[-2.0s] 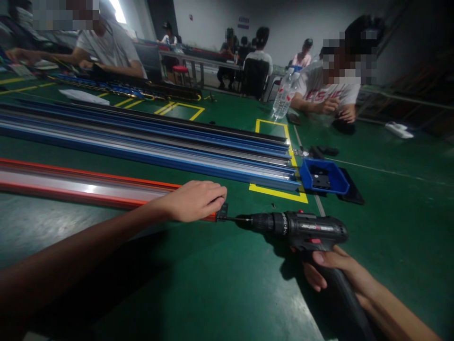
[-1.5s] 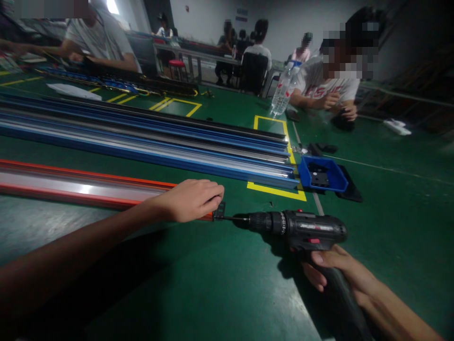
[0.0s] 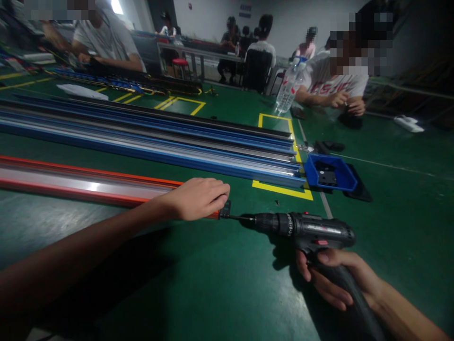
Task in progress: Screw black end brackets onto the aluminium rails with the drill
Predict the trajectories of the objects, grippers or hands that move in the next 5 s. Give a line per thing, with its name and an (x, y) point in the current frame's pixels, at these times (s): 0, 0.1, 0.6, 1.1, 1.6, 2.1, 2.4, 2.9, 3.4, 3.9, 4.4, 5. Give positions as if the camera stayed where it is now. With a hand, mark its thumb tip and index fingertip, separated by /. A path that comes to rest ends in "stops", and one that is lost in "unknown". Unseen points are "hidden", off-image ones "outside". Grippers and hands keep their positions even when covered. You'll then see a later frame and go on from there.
right hand: (318, 256)/(304, 266) (319, 258)/(305, 267) (319, 258)/(304, 266) (319, 257)/(304, 267) (318, 257)/(309, 271) (318, 258)/(312, 274) (318, 258)/(310, 273) (318, 258)/(305, 269) (321, 261)/(303, 266) (322, 262)/(302, 265) stops

